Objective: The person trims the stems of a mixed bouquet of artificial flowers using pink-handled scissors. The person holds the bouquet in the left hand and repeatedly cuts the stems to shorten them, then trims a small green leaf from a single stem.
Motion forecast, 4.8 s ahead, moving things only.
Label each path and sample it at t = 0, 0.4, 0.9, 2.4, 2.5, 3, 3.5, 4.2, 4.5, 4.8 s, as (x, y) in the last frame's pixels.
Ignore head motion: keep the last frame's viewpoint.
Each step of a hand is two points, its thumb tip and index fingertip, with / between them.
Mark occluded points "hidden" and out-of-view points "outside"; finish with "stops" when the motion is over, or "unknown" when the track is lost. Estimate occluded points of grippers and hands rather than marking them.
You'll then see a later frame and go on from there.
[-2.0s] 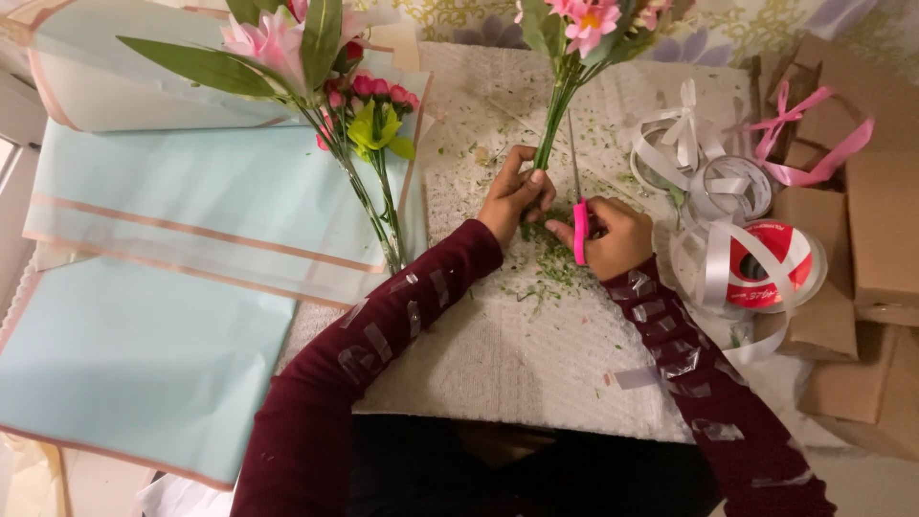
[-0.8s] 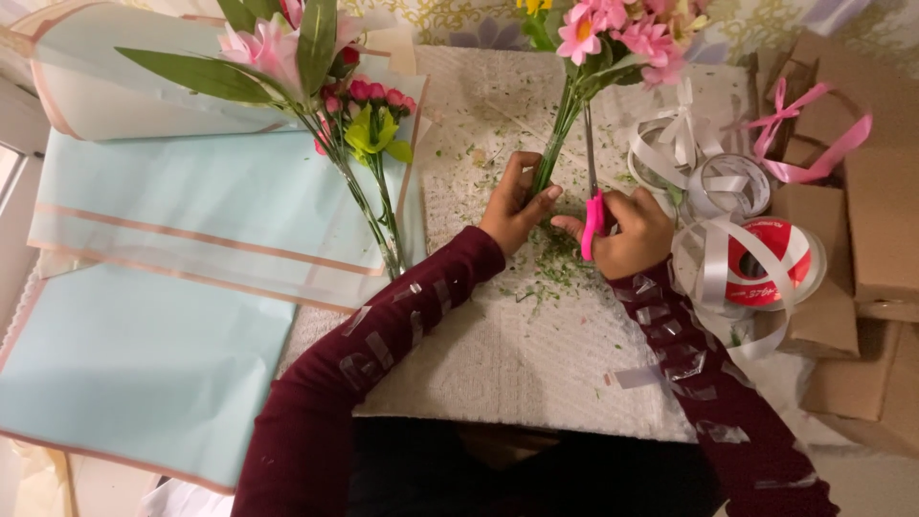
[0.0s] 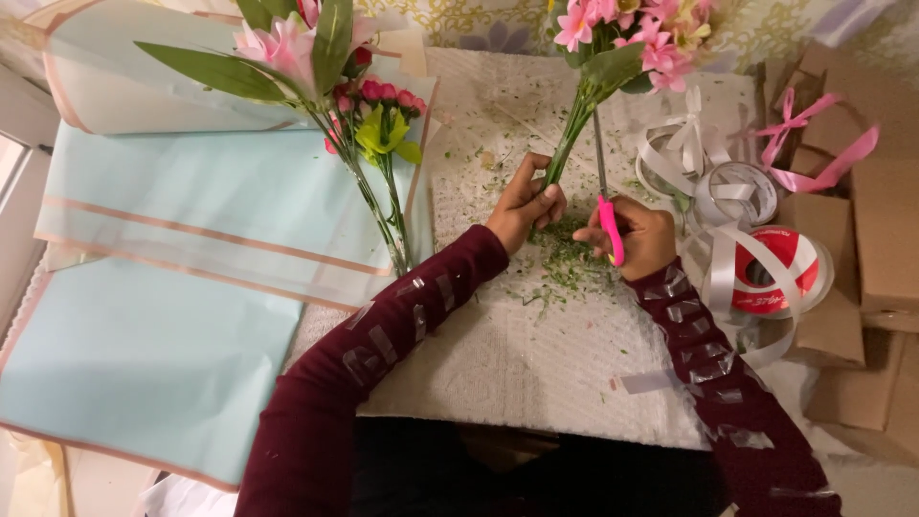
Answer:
pink and yellow flower bouquet: (595, 83) (601, 80) (610, 74) (587, 70) (583, 68) (572, 67) (599, 81) (605, 75) (592, 65) (581, 63)
pink-handled scissors: (605, 198) (610, 199) (604, 197) (598, 202) (600, 200) (597, 200) (616, 194) (622, 188) (620, 185) (614, 188)
left hand: (552, 185)/(557, 170) (561, 188)/(565, 174) (561, 186)/(577, 181) (552, 200)/(566, 173) (553, 203)/(563, 177) (555, 202)/(556, 188) (565, 209)/(561, 198) (568, 210)/(564, 200) (569, 209)/(568, 200) (566, 190)/(560, 202)
right hand: (572, 234)/(590, 225) (574, 226)/(591, 225) (570, 218)/(591, 216) (559, 233)/(586, 219) (560, 231)/(587, 217) (560, 228)/(584, 217) (576, 215)/(609, 206) (594, 203)/(628, 199) (603, 198)/(633, 207) (592, 203)/(617, 213)

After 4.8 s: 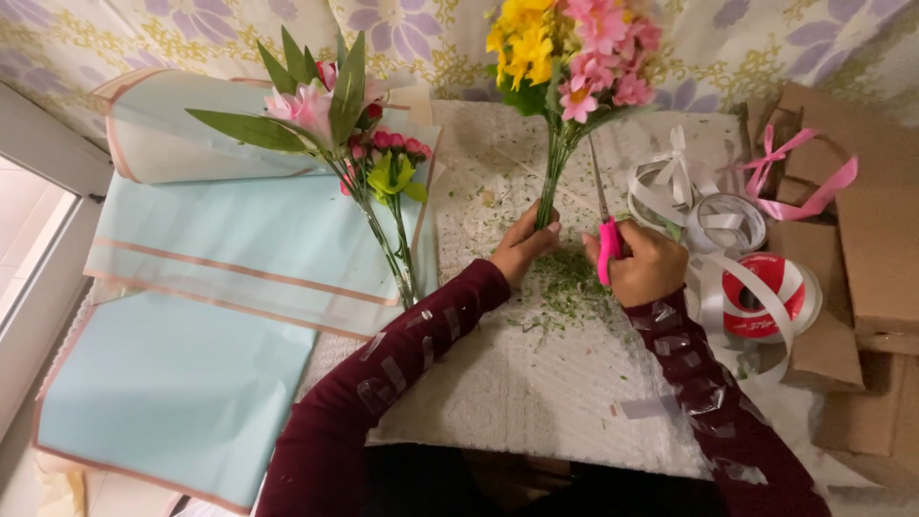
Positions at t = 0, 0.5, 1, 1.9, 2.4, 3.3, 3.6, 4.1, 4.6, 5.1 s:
pink and yellow flower bouquet: (566, 111) (568, 109) (582, 113) (573, 104) (584, 104) (568, 98) (581, 103) stops
pink-handled scissors: (606, 220) (590, 223) (613, 206) (646, 161) (650, 154) (596, 189) (621, 180) (622, 193) (615, 195) (612, 195)
left hand: (560, 222)/(555, 233) (552, 216)/(550, 235) (548, 208)/(550, 242) (538, 204)/(534, 234) (546, 209)/(534, 238) (539, 197)/(537, 231) stops
right hand: (586, 234)/(611, 243) (560, 249)/(574, 254) (614, 214)/(625, 210) (665, 149)/(682, 164) (679, 141)/(685, 155) (572, 212)/(598, 202) (602, 194)/(628, 192) (620, 204)/(634, 200) (602, 208)/(626, 206) (604, 210)/(622, 205)

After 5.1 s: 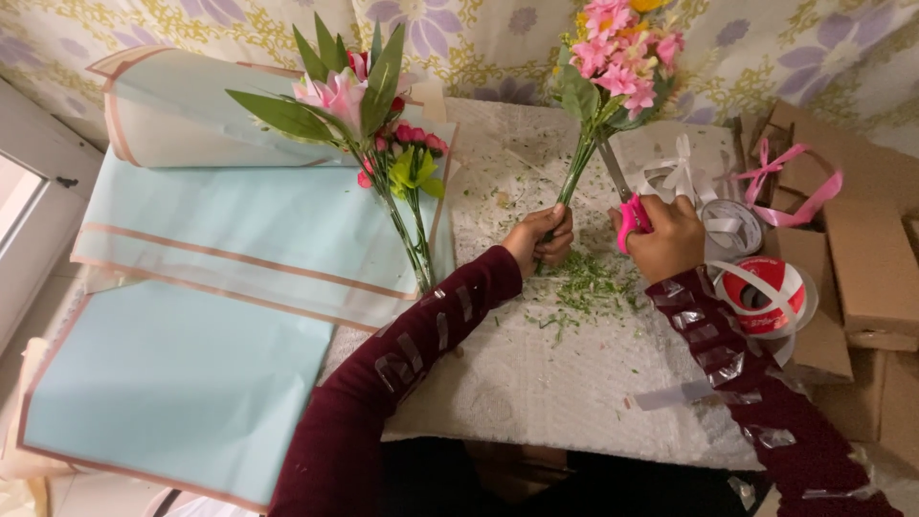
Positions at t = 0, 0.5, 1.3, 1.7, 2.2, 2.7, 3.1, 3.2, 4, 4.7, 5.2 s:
pink and yellow flower bouquet: (605, 105) (610, 109) (598, 109) (616, 109) (593, 106) (589, 112) (577, 110) (576, 108) (579, 99) (601, 105) (606, 104)
pink-handled scissors: (626, 198) (640, 192) (653, 183) (662, 186) (643, 185) (642, 192) (623, 188) (621, 188) (611, 195) (619, 201) (619, 202)
left hand: (561, 200)/(557, 233) (564, 202)/(560, 235) (573, 211)/(556, 234) (579, 213)/(566, 235) (567, 209)/(565, 240) (564, 212)/(562, 238) (561, 209)/(562, 236) (561, 206)/(559, 232) (612, 141)/(520, 83) (591, 106)/(574, 67) (601, 110)/(591, 105)
right hand: (617, 212)/(636, 208) (651, 211)/(654, 197) (699, 214)/(682, 188) (719, 209)/(703, 204) (666, 207)/(669, 196) (664, 221)/(673, 203) (634, 216)/(643, 205) (632, 219)/(640, 205) (630, 221)/(626, 204) (614, 217)/(621, 214) (601, 220)/(620, 225)

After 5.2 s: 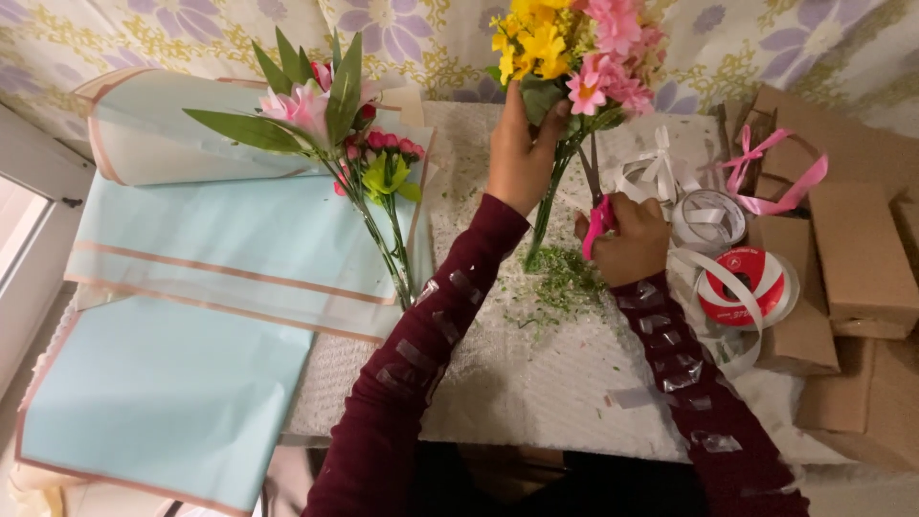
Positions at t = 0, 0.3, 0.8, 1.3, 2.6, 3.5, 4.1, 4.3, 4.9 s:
pink and yellow flower bouquet: (569, 101) (574, 105) (566, 112) (565, 116) (541, 105) (558, 106) (563, 108) (578, 111) (564, 112)
pink-handled scissors: (597, 198) (600, 200) (594, 202) (616, 192) (646, 160) (632, 149) (619, 161) (606, 174) (635, 192)
left hand: (563, 107)/(555, 102) (569, 112)/(559, 112) (586, 123)/(551, 93) (577, 148)/(551, 87) (571, 146)/(512, 82) (588, 152)/(542, 86) (591, 151)/(544, 91) (596, 166)/(542, 77) (574, 138)/(527, 71)
right hand: (580, 217)/(600, 221) (573, 208)/(607, 219) (579, 207)/(595, 221) (631, 199)/(631, 190) (688, 148)/(668, 140) (671, 127)/(657, 132) (643, 154)/(636, 157) (586, 183)/(609, 176) (586, 205)/(612, 200)

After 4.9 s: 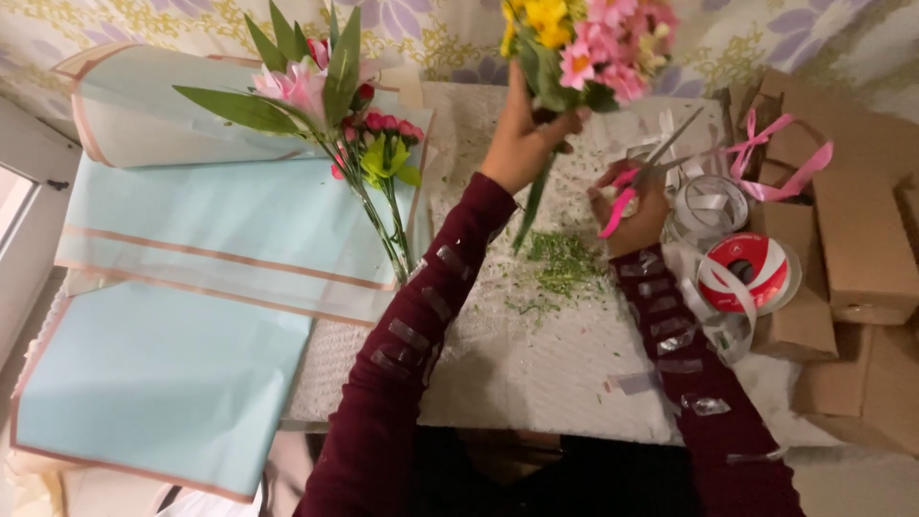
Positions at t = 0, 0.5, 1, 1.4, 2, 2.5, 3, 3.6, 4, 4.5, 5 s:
pink and yellow flower bouquet: (572, 89) (531, 118) (526, 98) stops
pink-handled scissors: (640, 174) (623, 162) (617, 168) (602, 180) (585, 204) (611, 189) (599, 195) stops
small green leaf sprig: hidden hidden hidden (569, 206) (552, 206) (557, 213) (547, 188) (597, 147) (591, 154) stops
left hand: (580, 117)/(533, 46) (531, 138)/(517, 100) (558, 293)/(548, 284) (561, 210)/(562, 209) (553, 215)/(550, 204) (556, 221)/(557, 215) (548, 200)/(546, 196) (596, 162)/(596, 154) (596, 169)/(588, 163) stops
right hand: (590, 187)/(617, 182) (589, 188)/(603, 173) (583, 195)/(594, 186) (568, 219)/(574, 196) (550, 234)/(565, 210) (570, 222)/(585, 198) (562, 229)/(576, 205) (569, 254)/(566, 209) (563, 248)/(564, 212) (570, 249)/(567, 213) (559, 239)/(563, 214)

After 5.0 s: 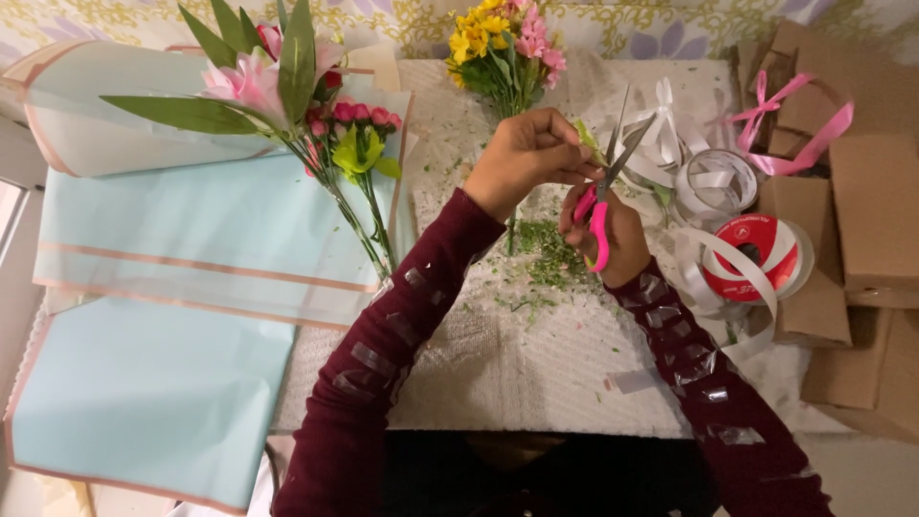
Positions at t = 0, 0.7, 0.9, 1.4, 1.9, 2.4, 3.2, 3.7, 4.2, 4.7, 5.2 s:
pink-handled scissors: (603, 185) (604, 183) (603, 181) (602, 186) (603, 187) (605, 185) (589, 198) stops
right hand: (555, 232)/(560, 202) (554, 227)/(567, 207) (553, 226)/(567, 208) (553, 238)/(563, 208) (550, 237)/(562, 209) (557, 231)/(566, 213) (552, 254)/(555, 224) (549, 254)/(554, 225) (549, 245)/(560, 222) (550, 242)/(565, 225) (549, 236)/(571, 225)

